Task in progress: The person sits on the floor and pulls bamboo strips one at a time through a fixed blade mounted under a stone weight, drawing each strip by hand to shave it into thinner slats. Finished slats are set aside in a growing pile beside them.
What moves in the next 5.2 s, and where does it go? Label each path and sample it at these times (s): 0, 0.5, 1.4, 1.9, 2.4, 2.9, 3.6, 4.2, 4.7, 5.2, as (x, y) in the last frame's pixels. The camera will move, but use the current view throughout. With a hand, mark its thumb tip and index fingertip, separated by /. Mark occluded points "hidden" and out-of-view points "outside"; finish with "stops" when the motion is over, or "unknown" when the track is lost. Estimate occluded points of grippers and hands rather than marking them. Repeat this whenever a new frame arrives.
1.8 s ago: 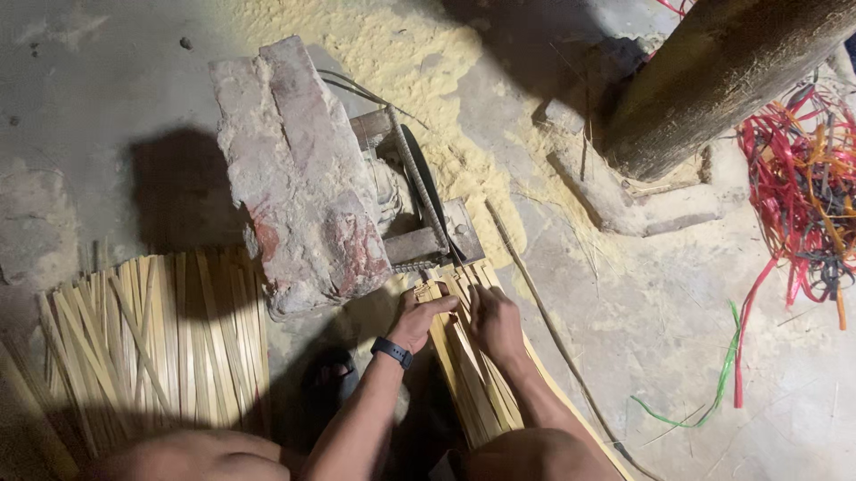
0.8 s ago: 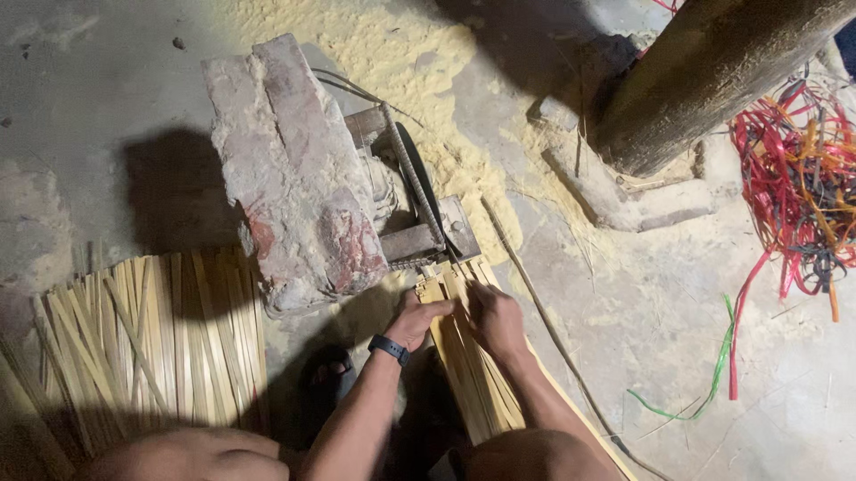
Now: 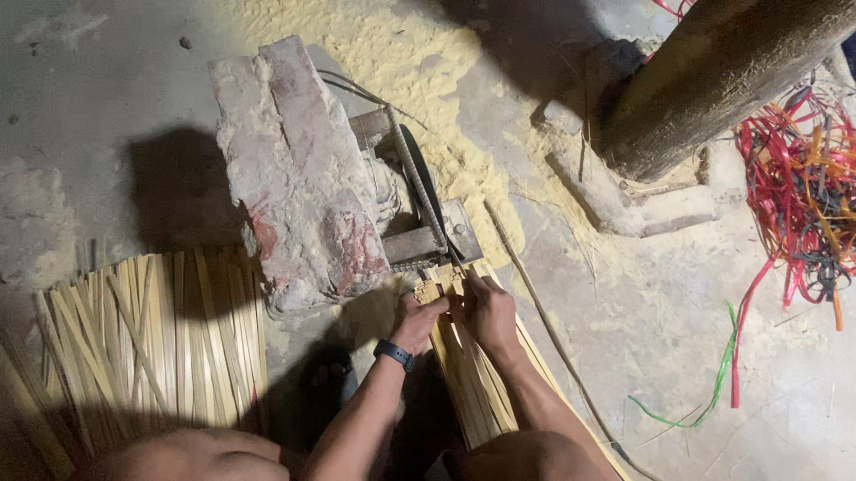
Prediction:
left hand: (455, 291)/(414, 287) (465, 295)/(434, 287) (458, 308)/(458, 287) (461, 302)/(462, 287) (457, 301)/(453, 282) (455, 290)/(447, 278) (458, 293)/(411, 283) (455, 289)/(456, 279) (453, 288)/(446, 279) (457, 307)/(462, 282)
right hand: (462, 292)/(465, 275) (488, 337)/(482, 325) (475, 303)/(472, 295) (479, 347)/(480, 333) (485, 331)/(483, 322) (463, 292)/(465, 278) (469, 294)/(471, 291) (485, 319)/(484, 306) (469, 291)/(471, 297) (475, 298)/(474, 298)

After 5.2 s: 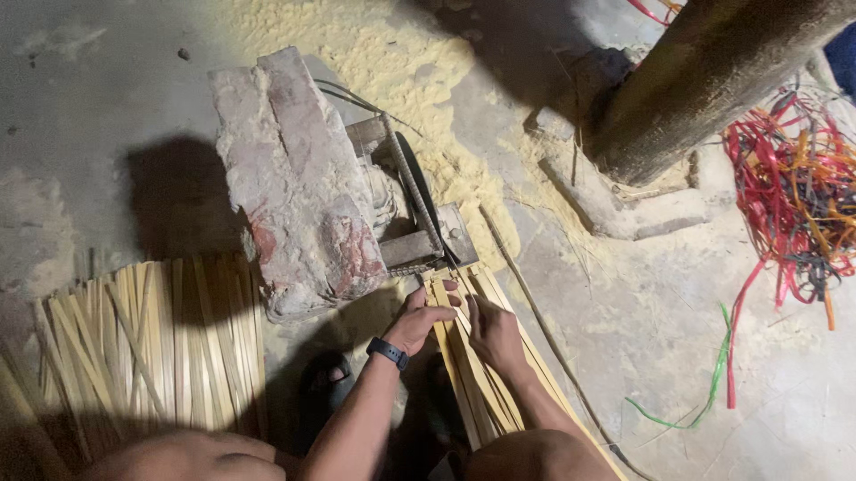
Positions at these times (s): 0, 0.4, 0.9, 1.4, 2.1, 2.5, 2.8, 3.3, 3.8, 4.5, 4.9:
left hand: (454, 311)/(458, 286) (463, 307)/(453, 289) (454, 307)/(437, 283) (459, 300)/(452, 281) (457, 294)/(451, 284) (456, 299)/(455, 279) (449, 295)/(445, 283) (450, 295)/(445, 282) (454, 292)/(453, 286) (458, 304)/(450, 292) (458, 306)/(458, 291)
right hand: (472, 302)/(471, 302) (478, 321)/(485, 305) (477, 315)/(477, 308) (483, 332)/(487, 314) (480, 313)/(480, 295) (477, 309)/(473, 299) (466, 300)/(466, 281) (478, 318)/(474, 308) (489, 331)/(492, 311) (484, 317)/(484, 303) (474, 344)/(472, 341)

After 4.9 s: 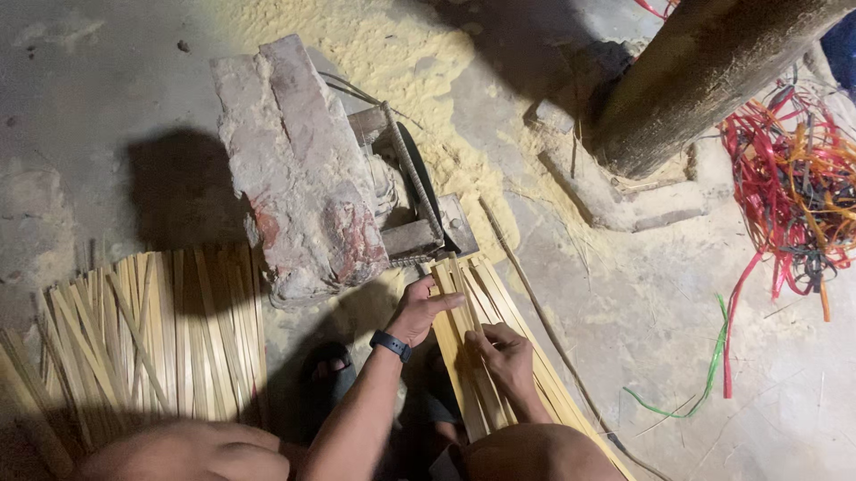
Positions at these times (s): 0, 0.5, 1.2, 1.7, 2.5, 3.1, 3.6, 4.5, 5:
left hand: (458, 297)/(458, 283) (453, 291)/(450, 279) (454, 287)/(458, 281) (453, 286)/(448, 281) (453, 292)/(448, 284) (456, 301)/(450, 291) (448, 288)/(445, 286) (450, 284)/(446, 278) (447, 320)/(451, 302)
right hand: (473, 336)/(472, 332) (475, 298)/(476, 306) (479, 322)/(475, 316) (468, 303)/(466, 284) (481, 307)/(477, 298) (481, 334)/(475, 323) (457, 285)/(462, 281) (479, 305)/(474, 291) (469, 295)/(463, 288)

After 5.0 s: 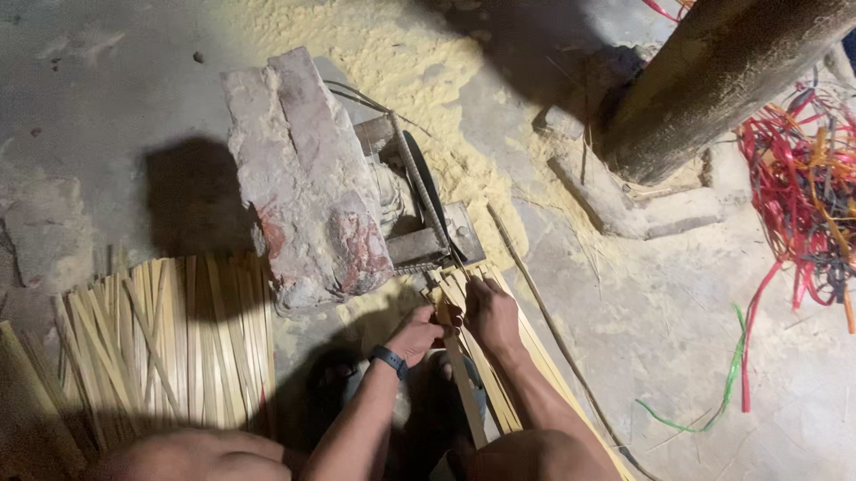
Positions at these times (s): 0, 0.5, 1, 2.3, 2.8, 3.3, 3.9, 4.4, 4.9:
left hand: (454, 327)/(459, 309) (462, 305)/(464, 299) (463, 301)/(460, 291) (455, 300)/(460, 283) (464, 293)/(467, 281) (464, 290)/(464, 282) (458, 292)/(459, 283) (459, 294)/(461, 284) (466, 291)/(469, 288)
right hand: (477, 302)/(470, 295) (484, 342)/(489, 328) (481, 331)/(483, 328) (472, 293)/(468, 281) (485, 314)/(482, 304) (490, 336)/(495, 315) (479, 306)/(476, 287) (477, 297)/(476, 298) (484, 339)/(486, 322)

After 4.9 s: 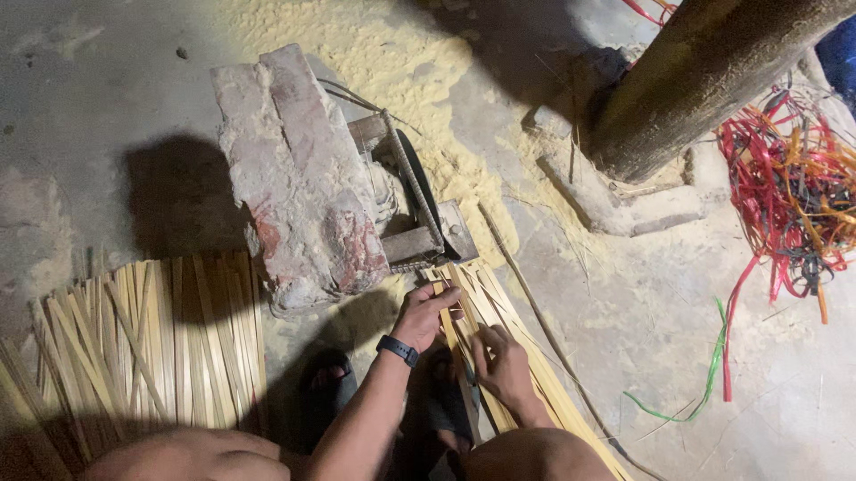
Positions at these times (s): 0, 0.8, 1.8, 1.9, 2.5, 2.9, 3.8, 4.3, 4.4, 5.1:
bundle of pale bamboo slats: (498, 378) (503, 376) (509, 380) (520, 382) (529, 407) (526, 431) (510, 443) (661, 357) (706, 363) (617, 358)
left hand: (458, 289)/(461, 286) (436, 301)/(437, 295) (432, 260)/(427, 259) (426, 257)/(422, 253) (413, 353)/(394, 333) (517, 416)/(510, 425) (521, 414)/(507, 407) (684, 360)/(673, 347) (758, 379)/(743, 349) (619, 373)/(611, 361)
right hand: (477, 337)/(478, 319) (488, 322)/(486, 319) (482, 326)/(479, 312) (495, 345)/(503, 322) (510, 396)/(529, 366) (496, 414)/(515, 402) (476, 446)/(500, 410) (600, 367)/(675, 346) (635, 358)/(686, 336) (534, 414)/(601, 390)

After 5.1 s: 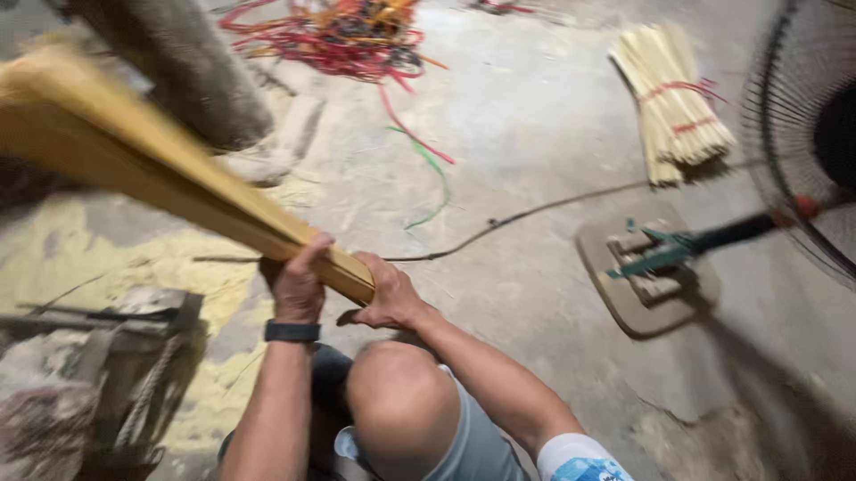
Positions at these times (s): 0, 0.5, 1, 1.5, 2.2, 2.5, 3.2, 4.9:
bundle of pale bamboo slats: (284, 238) (388, 256) (456, 219) (586, 157) (594, 160) (592, 156) hidden hidden
left hand: (327, 237)/(319, 237) (403, 257)/(405, 254) (471, 222)/(467, 224) (463, 293)/(461, 282) (411, 317)/(405, 310) (406, 331)/(398, 304) outside outside
right hand: (350, 312)/(354, 252) (455, 339)/(460, 305) (477, 350)/(481, 322) (585, 226)/(601, 210) (586, 240)/(637, 196) (525, 233)/(536, 205) (346, 313)/(330, 320) outside

